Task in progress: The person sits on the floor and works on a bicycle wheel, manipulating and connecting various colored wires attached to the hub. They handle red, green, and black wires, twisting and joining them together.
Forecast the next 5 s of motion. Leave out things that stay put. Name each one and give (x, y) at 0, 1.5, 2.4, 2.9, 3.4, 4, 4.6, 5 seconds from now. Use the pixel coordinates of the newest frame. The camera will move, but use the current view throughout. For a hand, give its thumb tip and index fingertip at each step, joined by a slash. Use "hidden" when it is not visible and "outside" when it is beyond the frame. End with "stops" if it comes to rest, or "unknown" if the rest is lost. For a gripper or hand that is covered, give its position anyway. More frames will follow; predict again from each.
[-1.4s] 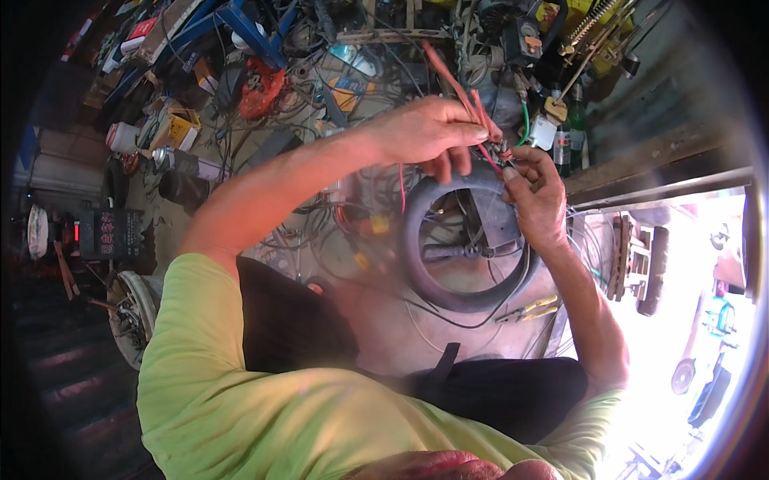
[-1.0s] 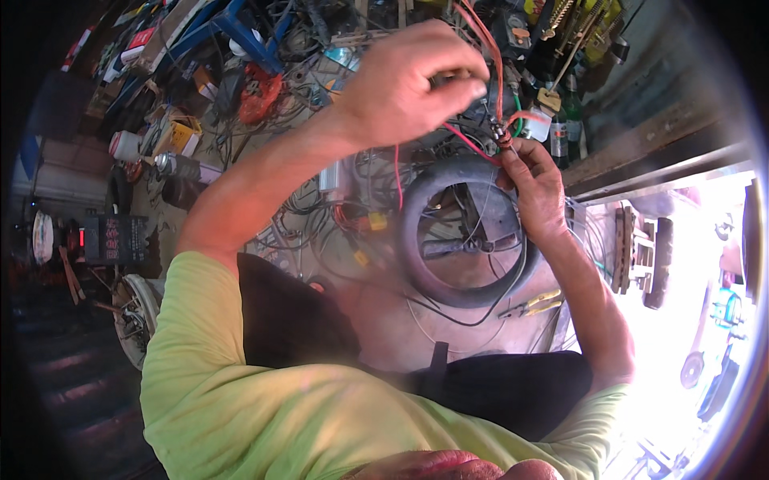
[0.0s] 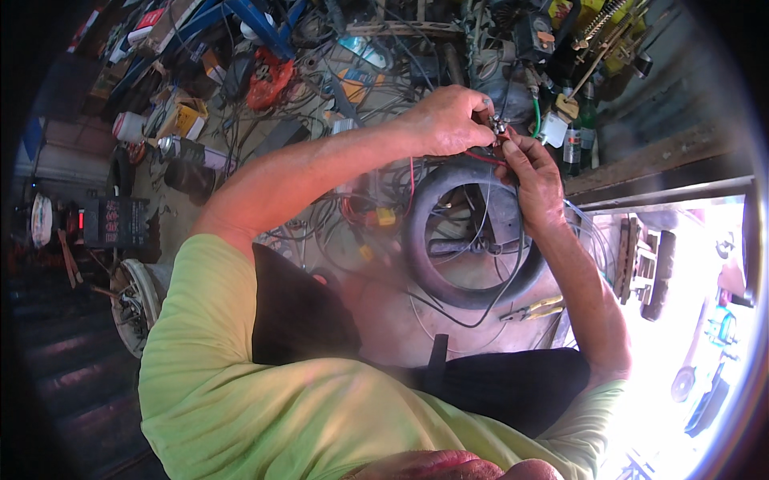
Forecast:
left hand: (491, 140)/(487, 130) (498, 115)/(496, 116) (499, 137)/(501, 135) (489, 129)/(485, 132) (492, 152)/(494, 146) (494, 135)/(495, 134) (489, 119)/(485, 111) (493, 133)/(492, 126)

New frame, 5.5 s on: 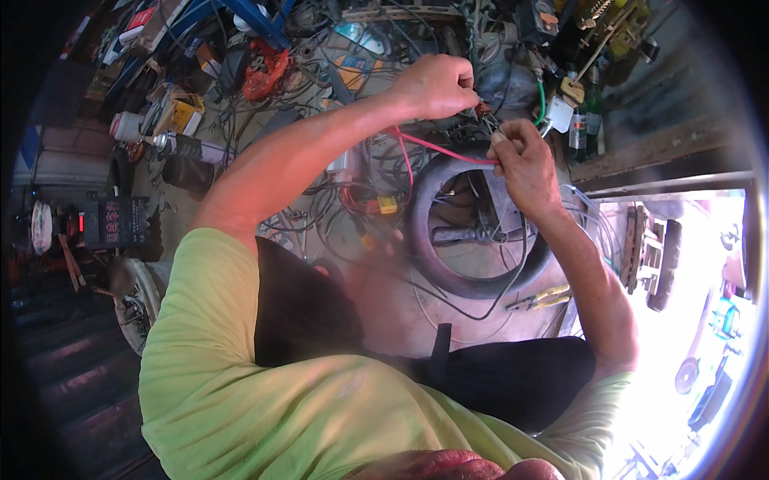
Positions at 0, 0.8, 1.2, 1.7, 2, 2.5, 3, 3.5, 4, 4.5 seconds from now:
reddish-orange tie strip: (483, 109) hidden hidden hidden (476, 113) (506, 117) (509, 105) (499, 116) (504, 113) (501, 109)
bundle of cables with metal ends and red wire: (491, 122) (492, 127) (494, 133) (495, 124) (497, 117) (505, 119) (508, 108) (499, 119) (503, 113) (495, 120)
left hand: (472, 96)/(464, 87) (493, 108)/(497, 109) (483, 113)/(485, 111) (482, 106)/(476, 110) (486, 94)/(481, 88) (498, 112)/(496, 105) (497, 91)/(492, 81) (489, 98)/(485, 92) (491, 99)/(488, 89) (485, 97)/(480, 94)
right hand: (497, 139)/(498, 135) (504, 138)/(503, 130) (502, 140)/(499, 133) (505, 137)/(503, 132) (503, 136)/(503, 132) (508, 123)/(499, 127) (513, 115)/(504, 122) (504, 131)/(505, 131) (511, 125)/(510, 125) (502, 132)/(505, 129)

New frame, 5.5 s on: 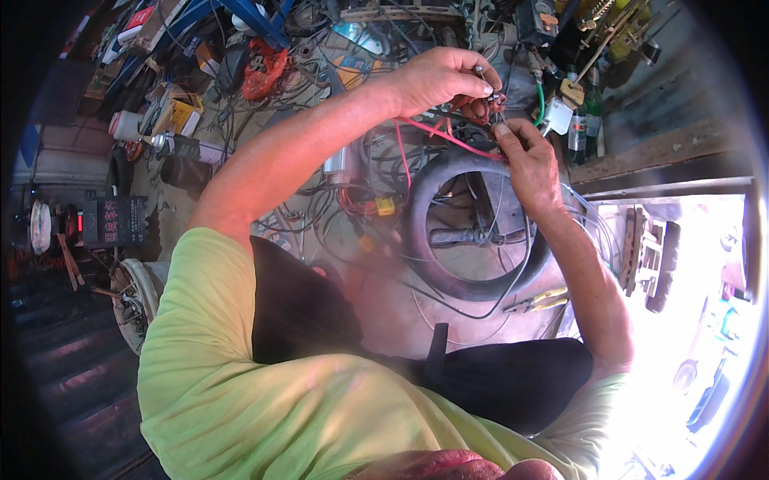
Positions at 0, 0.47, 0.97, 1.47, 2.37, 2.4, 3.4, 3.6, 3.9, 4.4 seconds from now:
reddish-orange tie strip: (493, 103) (492, 114) (511, 114) (505, 116) (491, 120) (494, 118) (497, 117) (502, 110) (505, 84) (510, 100)
bundle of cables with metal ends and red wire: (496, 110) (498, 116) (511, 118) (505, 126) (505, 119) (506, 118) (514, 115) (512, 115) (510, 115) (516, 109)
left hand: (490, 86)/(496, 90) (497, 102)/(502, 101) (501, 109)/(512, 97) (496, 115)/(500, 110) (504, 85)/(501, 98) (504, 85)/(501, 99) (504, 103)/(498, 98) (502, 113)/(499, 109) (500, 94)/(496, 84) (502, 92)/(504, 81)
right hand: (499, 128)/(496, 130) (510, 122)/(508, 116) (519, 118)/(516, 118) (513, 129)/(508, 121) (514, 121)/(512, 118) (514, 121)/(512, 118) (526, 113)/(521, 113) (525, 112)/(516, 115) (525, 113)/(511, 117) (530, 106)/(515, 109)

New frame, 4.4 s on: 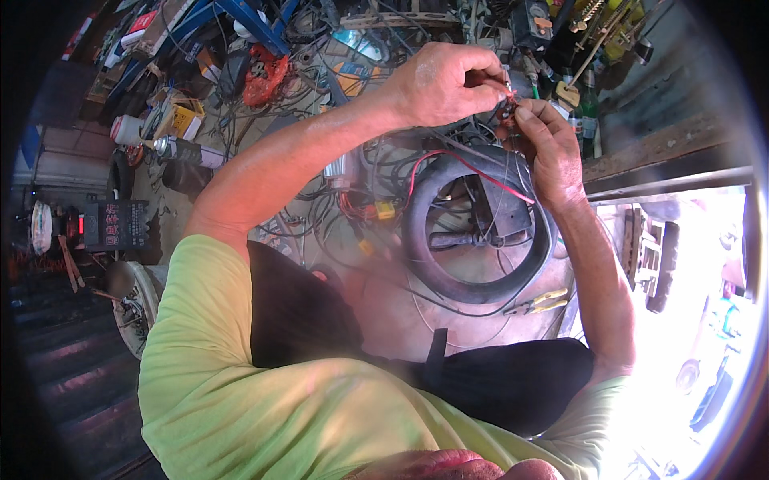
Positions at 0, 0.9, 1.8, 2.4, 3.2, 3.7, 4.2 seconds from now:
reddish-orange tie strip: (505, 102) (464, 108) (489, 134) (486, 130) (489, 142) (494, 140) (497, 135)
bundle of cables with metal ends and red wire: (511, 110) (508, 114) (513, 107) (521, 106) (526, 118) (522, 128) (514, 134)
left hand: (497, 94)/(499, 84) (501, 84)/(505, 92) (498, 101)/(500, 96) (511, 93)/(510, 87) (509, 97)/(514, 94) (517, 107)/(515, 107) (517, 105)/(521, 98)
right hand: (525, 107)/(511, 111) (520, 107)/(514, 105) (525, 109)/(521, 97) (528, 109)/(530, 90) (536, 106)/(528, 107) (536, 112)/(532, 96) (528, 114)/(530, 111)

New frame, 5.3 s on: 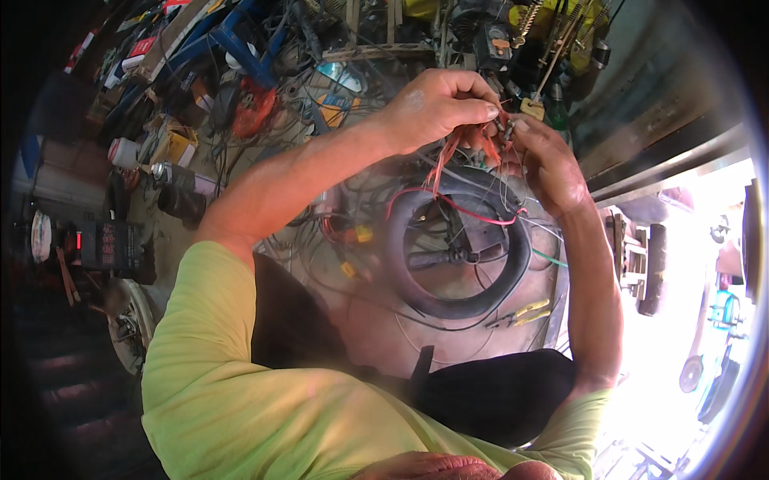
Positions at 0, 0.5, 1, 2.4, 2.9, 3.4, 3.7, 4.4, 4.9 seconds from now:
reddish-orange tie strip: (463, 138) (474, 136) (456, 149) (469, 145) (470, 136) (471, 137) (447, 155) (432, 168) (453, 170)
bundle of cables with metal ends and red wire: (508, 130) (514, 117) (498, 118) (503, 122) (522, 117) (528, 124) (523, 121) (504, 122) (504, 128)
left hand: (492, 111)/(497, 117) (483, 110)/(485, 107) (488, 109)/(491, 116) (482, 108)/(492, 117) (493, 108)/(493, 118) (489, 109)/(491, 120) (491, 115)/(501, 98) (492, 123)/(492, 111) (490, 127)/(490, 121)
right hand: (515, 123)/(493, 125) (522, 124)/(509, 130) (503, 130)/(497, 140) (507, 128)/(502, 126) (529, 122)/(515, 123) (542, 128)/(528, 120) (532, 141)/(524, 114) (509, 133)/(511, 116) (506, 139)/(507, 135)

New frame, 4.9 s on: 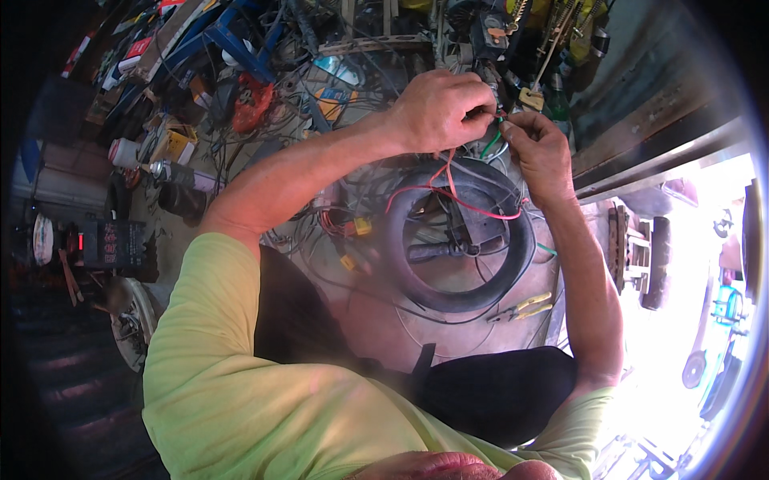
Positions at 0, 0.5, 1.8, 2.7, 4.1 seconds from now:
reddish-orange tie strip: (449, 161) (444, 147) (463, 142) (472, 148) (478, 170)
left hand: (487, 117)/(486, 111) (476, 106)/(469, 94) (461, 89)/(471, 95) (487, 121)/(480, 118) (481, 112)/(484, 121)

